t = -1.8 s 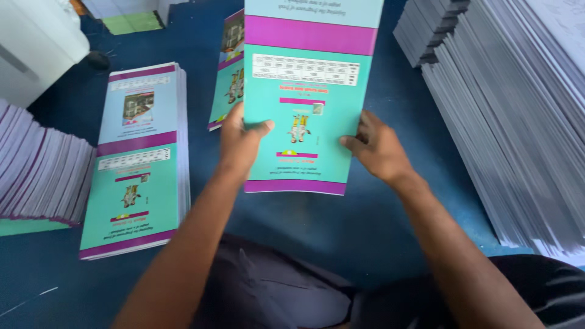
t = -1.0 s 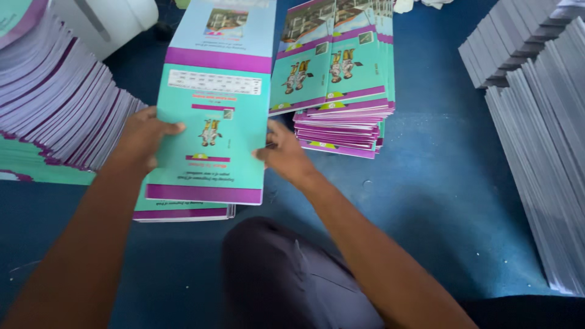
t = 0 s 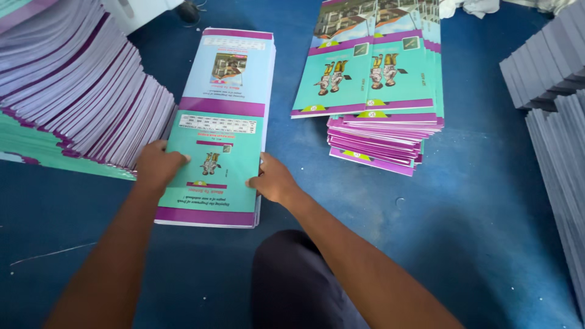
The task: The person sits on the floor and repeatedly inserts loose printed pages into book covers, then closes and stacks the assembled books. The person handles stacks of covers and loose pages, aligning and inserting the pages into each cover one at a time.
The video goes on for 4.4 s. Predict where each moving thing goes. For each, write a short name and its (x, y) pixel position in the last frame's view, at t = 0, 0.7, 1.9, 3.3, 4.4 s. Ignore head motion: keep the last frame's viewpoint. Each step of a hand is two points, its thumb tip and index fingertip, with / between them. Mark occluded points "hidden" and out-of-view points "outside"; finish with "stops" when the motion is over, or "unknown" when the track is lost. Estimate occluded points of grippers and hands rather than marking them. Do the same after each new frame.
teal and purple folded book cover: (336, 53) (336, 53) (336, 53) (338, 55) (347, 69)
left hand: (187, 159)/(177, 148) (185, 162)/(173, 157) (303, 154)/(297, 136) (342, 160)/(336, 151) (343, 165)/(338, 160)
right hand: (248, 182)/(249, 161) (249, 184)/(254, 164) (335, 191)/(342, 175) (359, 99)/(359, 113) (380, 117)/(382, 123)

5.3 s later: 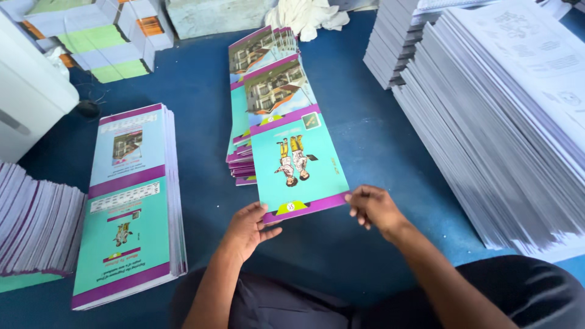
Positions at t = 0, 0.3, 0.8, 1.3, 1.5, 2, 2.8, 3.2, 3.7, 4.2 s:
teal and purple folded book cover: (288, 133) (302, 131) (328, 146) (357, 139) (364, 144) (351, 154) (342, 160) (347, 160) stops
left hand: (265, 205)/(272, 205) (277, 203)/(283, 201) (327, 205)/(326, 200) (362, 197)/(362, 194) (353, 195)/(357, 193) (301, 191)/(307, 192) (299, 204)/(307, 209) (294, 203)/(301, 203) (295, 194)/(299, 198) (295, 194)/(300, 199)
right hand: (348, 197)/(353, 206) (351, 211)/(355, 219) (343, 205)/(346, 197) (374, 180)/(361, 186) (378, 183)/(374, 182) (406, 189)/(412, 182) (352, 215)/(371, 200) (351, 218)/(376, 207) (382, 176)/(397, 164) (523, 100)/(519, 101)

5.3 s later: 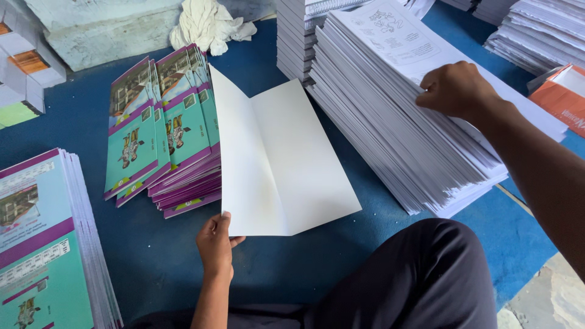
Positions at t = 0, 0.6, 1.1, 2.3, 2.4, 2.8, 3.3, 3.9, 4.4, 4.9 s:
teal and purple folded book cover: (272, 163) (272, 162) (271, 163) (273, 162) (273, 164) (267, 166) (256, 169) (253, 175) (258, 160) (288, 151)
bunch of white printed pages: (430, 69) (428, 78) (426, 83) (417, 79) (408, 79) (354, 104) (310, 145) (289, 152) (292, 154) (340, 205)
left hand: (227, 213)/(234, 216) (229, 213)/(236, 217) (229, 214)/(237, 218) (228, 212)/(235, 215) (228, 211)/(235, 214) (224, 209)/(230, 209) (234, 211)/(237, 209) (244, 212)/(250, 207) (256, 210)/(260, 203) (268, 215)/(272, 210)
right hand: (423, 99)/(426, 88) (426, 96)/(454, 103) (437, 100)/(477, 99) (446, 88)/(456, 78) (438, 84)/(443, 75) (380, 106)/(384, 97) (330, 152)/(330, 145) (307, 160)/(307, 153) (307, 163)/(307, 156) (317, 160)/(315, 159)

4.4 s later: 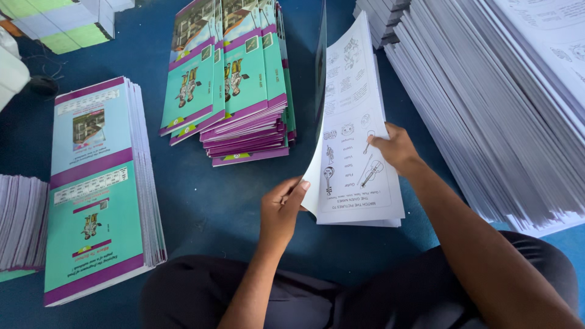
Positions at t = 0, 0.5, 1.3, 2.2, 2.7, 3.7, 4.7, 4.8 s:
teal and purple folded book cover: (318, 128) (350, 122) (354, 132) (356, 123) (361, 121) (352, 110) (374, 76) (374, 74)
bunch of white printed pages: (355, 126) (396, 194) hidden hidden hidden hidden hidden hidden
left hand: (305, 184)/(310, 176) (315, 188)/(319, 183) (328, 214)/(328, 194) (335, 217)/(333, 191) (341, 221)/(343, 194) (329, 181)/(339, 176) (327, 105)/(323, 90) (325, 104)/(321, 89)
right hand: (370, 140)/(370, 131) (380, 138)/(377, 135) (377, 142)/(387, 164) (370, 142)/(374, 133) (371, 142)/(380, 130) (368, 128)/(365, 112) (393, 111)/(407, 73) (393, 110)/(408, 72)

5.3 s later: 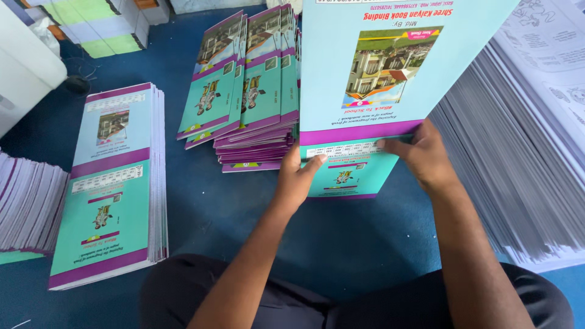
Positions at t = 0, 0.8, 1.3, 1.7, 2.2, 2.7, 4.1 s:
teal and purple folded book cover: (364, 114) (344, 107) (293, 117) (219, 110) (121, 131) (92, 160) (116, 173)
left hand: (324, 156)/(323, 140) (315, 169)/(312, 156) (267, 172)/(271, 157) (192, 167)/(195, 154) (91, 190)/(90, 175) (70, 216)/(64, 206) (93, 223)/(82, 213)
right hand: (380, 145)/(389, 117) (369, 161)/(373, 146) (324, 170)/(326, 155) (256, 166)/(255, 148) (162, 196)/(160, 164) (127, 216)/(132, 185) (143, 207)/(169, 189)

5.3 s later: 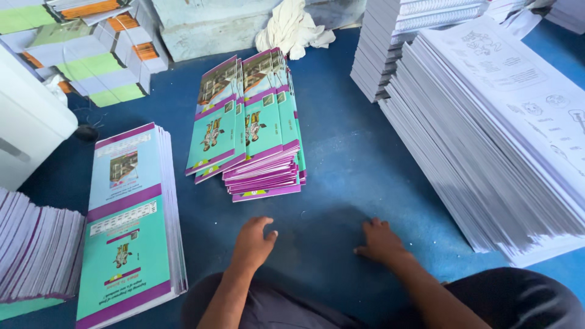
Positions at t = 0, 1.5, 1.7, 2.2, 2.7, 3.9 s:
teal and purple folded book cover: (214, 113) (215, 110) (216, 112) (224, 119) (236, 140) (291, 153)
left hand: (275, 232)/(270, 219) (242, 146)/(228, 140) (248, 141)/(222, 138) (277, 160)/(254, 149) (279, 177)/(278, 159) (336, 229)/(341, 213)
right hand: (357, 252)/(365, 227) (361, 246)/(367, 223) (360, 247)/(365, 222) (359, 247)/(365, 226) (360, 246)/(366, 224) (346, 207)/(335, 211)

